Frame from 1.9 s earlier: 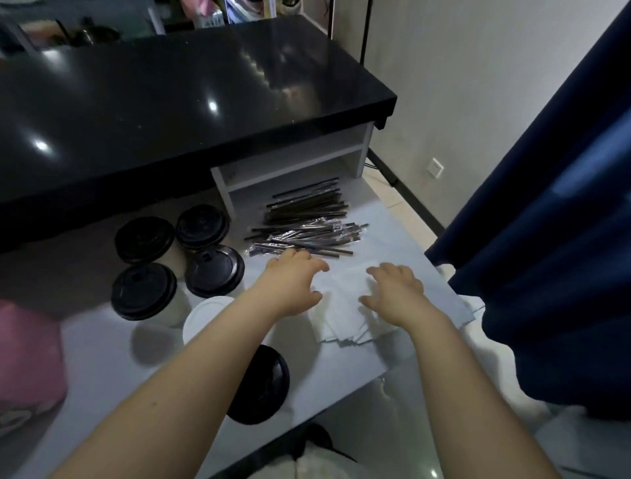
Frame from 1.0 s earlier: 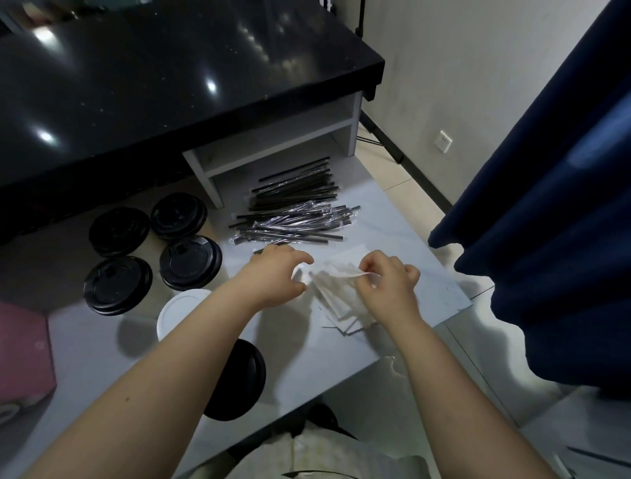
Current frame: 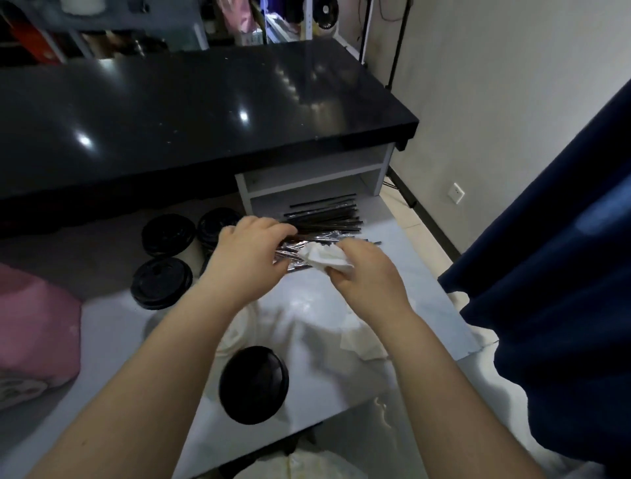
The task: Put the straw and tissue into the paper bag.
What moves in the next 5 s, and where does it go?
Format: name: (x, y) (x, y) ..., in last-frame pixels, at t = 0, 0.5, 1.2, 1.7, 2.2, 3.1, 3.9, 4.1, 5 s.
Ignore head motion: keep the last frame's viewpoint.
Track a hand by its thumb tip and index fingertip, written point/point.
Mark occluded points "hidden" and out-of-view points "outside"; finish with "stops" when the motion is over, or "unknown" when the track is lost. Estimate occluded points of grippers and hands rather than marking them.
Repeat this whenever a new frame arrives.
white tissue: (325, 256) (45, 277) outside outside hidden hidden hidden hidden hidden
pink cat-print bag with white handles: (35, 334) (35, 334) (26, 335) (9, 342) (40, 329) (14, 350) (1, 367) outside outside
left hand: (289, 254)/(296, 224) outside outside outside outside outside outside outside outside
right hand: (330, 266)/(332, 258) (112, 273)/(77, 263) outside outside outside outside outside outside outside

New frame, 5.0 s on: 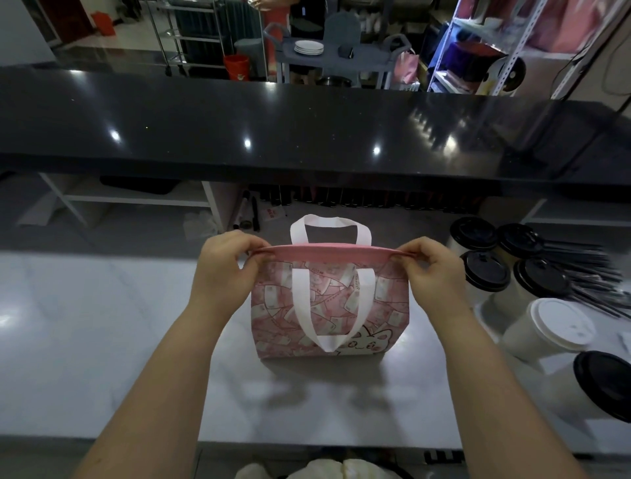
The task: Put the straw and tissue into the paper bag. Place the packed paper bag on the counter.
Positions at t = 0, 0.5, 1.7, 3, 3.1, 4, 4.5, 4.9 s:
pink cat-print bag with white handles: (330, 299) (336, 302) (325, 268) (326, 267) (326, 267) (327, 268) (301, 285) (186, 427)
left hand: (265, 254)/(270, 245) (327, 251)/(334, 254) (255, 227)/(270, 219) (264, 285)/(250, 264) (254, 252)/(242, 232) (269, 308)/(263, 293) (237, 341)/(235, 334) outside
right hand: (401, 258)/(395, 254) (359, 258)/(348, 258) (397, 231)/(384, 228) (387, 275)/(397, 259) (395, 246)/(404, 225) (379, 297)/(387, 280) (365, 293)/(368, 284) (281, 370)/(275, 358)

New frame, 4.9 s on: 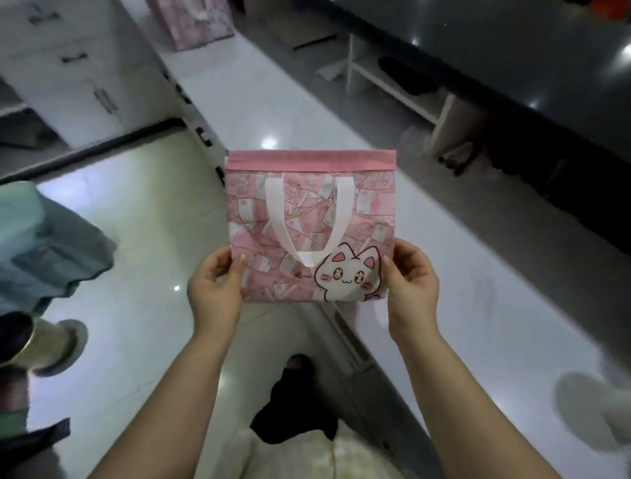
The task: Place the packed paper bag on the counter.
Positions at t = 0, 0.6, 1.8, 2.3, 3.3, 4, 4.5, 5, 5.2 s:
pink cat-print bag with white handles: (312, 225) (50, 196) outside outside outside outside outside outside outside
left hand: (242, 256)/(237, 248) outside outside outside outside outside outside outside outside
right hand: (382, 258)/(386, 243) (139, 184)/(131, 168) outside outside outside outside outside outside outside

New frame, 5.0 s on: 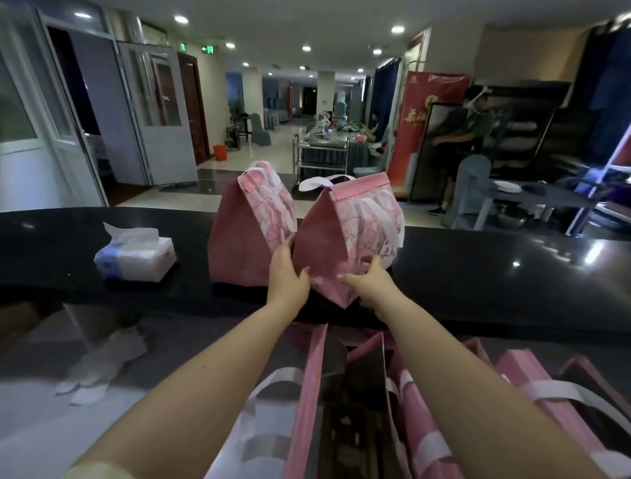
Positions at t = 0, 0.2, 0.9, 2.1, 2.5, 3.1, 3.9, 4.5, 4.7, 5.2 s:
pink cat-print bag with white handles: (347, 237) (349, 237) (334, 243) (303, 234) (303, 234) (303, 234) (303, 234) (303, 234) (303, 234) hidden
pink cat-print bag with white handles: (567, 405) (567, 405) (567, 405) (567, 405) (567, 405) outside outside outside outside outside
left hand: (306, 268)/(293, 238) (313, 266)/(296, 236) (296, 288)/(291, 281) (403, 274)/(402, 255) (519, 328)/(502, 312) outside outside outside outside outside
right hand: (339, 273)/(361, 257) (340, 275)/(359, 264) (353, 294)/(357, 285) (421, 284)/(417, 271) (536, 336)/(517, 315) (621, 385)/(600, 365) outside outside outside outside

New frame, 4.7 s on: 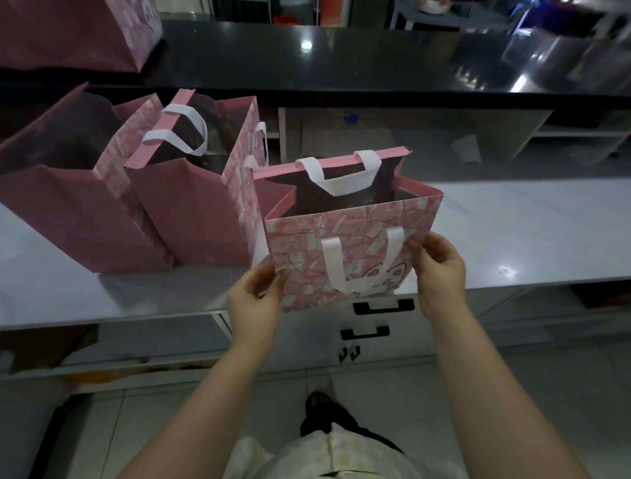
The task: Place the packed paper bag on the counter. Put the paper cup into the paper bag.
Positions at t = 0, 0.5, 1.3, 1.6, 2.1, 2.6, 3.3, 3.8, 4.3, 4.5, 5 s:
pink cat-print bag with white handles: (347, 235) (434, 266) outside outside outside outside outside outside stops
left hand: (288, 269)/(284, 261) (355, 267)/(361, 262) outside outside outside outside outside outside outside outside outside
right hand: (411, 237)/(412, 234) (503, 307)/(530, 291) outside outside outside outside outside outside outside outside outside

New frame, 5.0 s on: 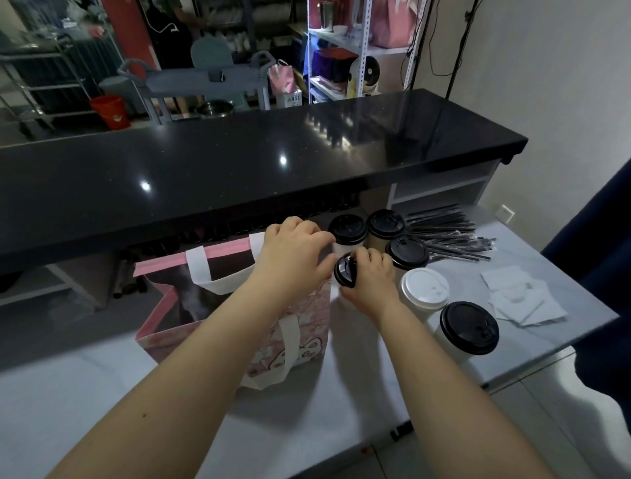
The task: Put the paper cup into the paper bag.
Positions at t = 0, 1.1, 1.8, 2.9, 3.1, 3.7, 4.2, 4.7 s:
pink cat-print bag with white handles: (242, 318) (245, 323) (224, 332) (226, 324) stops
white paper cup with black lid: (350, 277) (255, 217) (249, 310) hidden hidden hidden hidden hidden
left hand: (336, 249)/(334, 234) (191, 300)/(190, 281) (214, 377)/(177, 252) (189, 394)/(152, 263) (188, 371)/(154, 259) (219, 261)/(227, 237) (350, 286)/(364, 261) (406, 317)/(407, 297)
right hand: (345, 286)/(355, 260) (228, 247)/(239, 167) (213, 346)/(196, 277) (194, 352)/(195, 307) (204, 356)/(201, 309) (255, 277)/(249, 252) (381, 317)/(382, 285) (464, 345)/(483, 304)

